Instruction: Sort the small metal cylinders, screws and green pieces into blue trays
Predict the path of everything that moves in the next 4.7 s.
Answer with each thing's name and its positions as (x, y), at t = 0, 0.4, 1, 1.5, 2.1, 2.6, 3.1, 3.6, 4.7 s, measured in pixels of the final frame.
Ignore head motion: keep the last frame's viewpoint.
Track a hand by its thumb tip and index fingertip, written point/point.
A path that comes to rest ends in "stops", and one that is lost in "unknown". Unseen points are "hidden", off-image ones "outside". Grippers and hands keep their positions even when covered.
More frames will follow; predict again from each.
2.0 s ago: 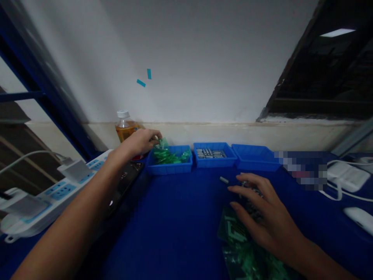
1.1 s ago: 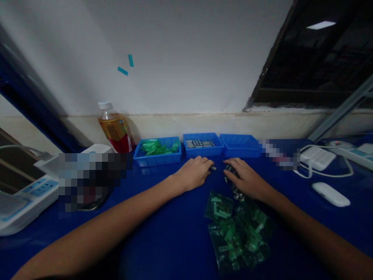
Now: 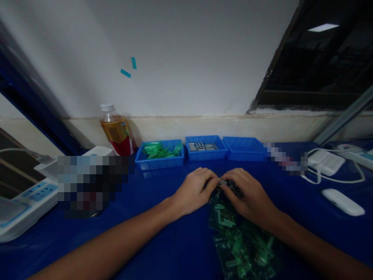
small metal cylinder: (222, 182) (219, 182) (221, 183) (220, 182) (222, 184) (221, 185) (224, 185) (223, 184) (204, 146)
left hand: (219, 179)/(218, 186) (220, 184)/(220, 183) (219, 187)/(223, 184) (220, 186)/(221, 182) (220, 184)/(218, 187) (220, 188)/(222, 184) (221, 187)/(219, 186) (220, 186)/(220, 184) (217, 191)/(217, 186)
right hand: (223, 186)/(222, 184) (225, 185)/(222, 188) (227, 186)/(223, 188) (227, 189)/(222, 187) (225, 190)/(223, 184) (229, 186)/(223, 188) (224, 190)/(222, 186) (226, 189)/(224, 181) (205, 147)/(204, 147)

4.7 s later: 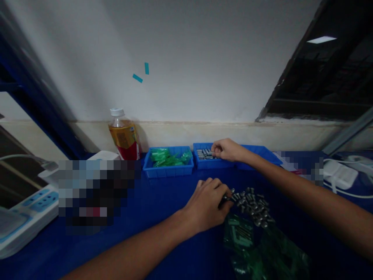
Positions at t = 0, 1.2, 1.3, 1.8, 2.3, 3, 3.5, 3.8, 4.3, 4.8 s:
small silver screw: hidden hidden hidden (226, 192) (221, 182) (231, 187) (235, 190) (253, 153) (253, 156) (254, 160)
left hand: (230, 204)/(229, 199) (223, 195)/(228, 196) (223, 195)/(228, 196) (223, 194)/(228, 195) (220, 181)/(222, 182) (229, 189)/(231, 187) (226, 183)/(227, 193) (223, 195)/(235, 193) (228, 194)/(228, 192) (229, 188)/(228, 189)
right hand: (214, 155)/(212, 155) (210, 155)/(211, 151) (211, 156)/(211, 152) (210, 156)/(210, 157) (239, 174)/(239, 183) (233, 186)/(234, 195) (233, 191)/(232, 190) (251, 153)/(251, 155) (247, 157)/(246, 158) (232, 194)/(232, 193)

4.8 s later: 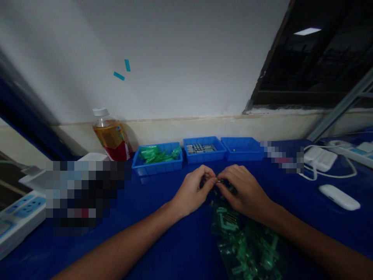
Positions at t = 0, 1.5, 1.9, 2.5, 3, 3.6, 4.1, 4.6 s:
small silver screw: (217, 180) (238, 139) hidden hidden hidden hidden hidden hidden
left hand: (216, 178)/(215, 179) (214, 197)/(222, 194) (217, 186)/(218, 186) (220, 189)/(220, 190) (219, 189)/(220, 192) (220, 189)/(221, 191) (221, 191)/(222, 188) (221, 190)/(220, 193)
right hand: (219, 184)/(219, 183) (237, 140)/(241, 146) (228, 191)/(225, 184) (225, 192)/(224, 191) (225, 194)/(221, 192) (226, 192)/(222, 190) (227, 190)/(224, 192) (226, 194)/(225, 194)

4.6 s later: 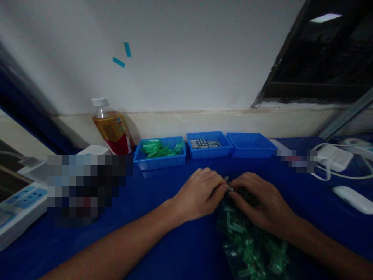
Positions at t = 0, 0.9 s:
small silver screw: (230, 189) (239, 160)
left hand: (227, 188)/(225, 192) (222, 186)/(229, 180)
right hand: (232, 193)/(231, 192) (240, 164)/(243, 164)

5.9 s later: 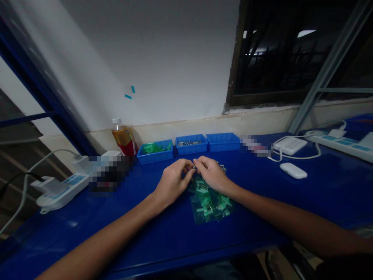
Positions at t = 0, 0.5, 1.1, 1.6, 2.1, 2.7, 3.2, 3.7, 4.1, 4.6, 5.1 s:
small silver screw: hidden hidden (192, 180) (189, 169) (205, 144) hidden hidden hidden hidden hidden hidden
small silver screw: hidden hidden hidden hidden hidden (202, 174) (198, 168) (193, 163) (193, 159) (193, 159) (210, 142)
left hand: (193, 170)/(193, 168) (189, 165)/(190, 171) (192, 183)/(192, 180) (188, 172)/(190, 172) (188, 179)/(193, 174) (203, 177)/(200, 173) (200, 177)/(202, 176) (193, 163)/(189, 162) (193, 161)/(193, 159) (192, 160)/(192, 164) (197, 170)/(197, 167)
right hand: (193, 160)/(198, 171) (191, 170)/(189, 169) (212, 142)/(216, 140) (193, 170)/(191, 167) (206, 145)/(208, 147) (209, 135)/(212, 138) (200, 158)/(201, 161) (198, 166)/(196, 165) (196, 163)/(197, 166) (195, 164)/(193, 159) (209, 143)/(211, 144)

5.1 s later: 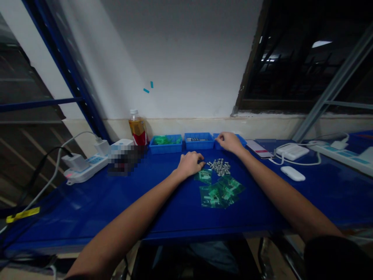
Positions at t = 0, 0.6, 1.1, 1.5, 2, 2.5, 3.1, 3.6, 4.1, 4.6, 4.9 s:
small silver screw: hidden (201, 155) (202, 150) (203, 151) (221, 138) hidden hidden hidden hidden hidden hidden
small silver screw: hidden hidden hidden hidden (209, 164) (206, 157) (206, 156) (207, 156) (222, 137) stops
left hand: (204, 163)/(203, 161) (200, 154)/(199, 157) (203, 148)/(203, 153) (202, 150)/(202, 153) (206, 164)/(209, 163) (203, 156)/(204, 156) (205, 159)/(207, 156) (205, 156)/(206, 158) (210, 168)/(206, 164) (205, 163)/(205, 163) (203, 160)/(205, 159)
right hand: (216, 140)/(217, 142) (215, 136)/(216, 137) (205, 151)/(204, 152) (205, 150)/(205, 154) (221, 138)/(224, 140) (209, 158)/(209, 157) (209, 158)/(209, 160) (209, 159)/(208, 157) (222, 138)/(223, 140) (222, 140)/(226, 144) (221, 138)/(224, 141)

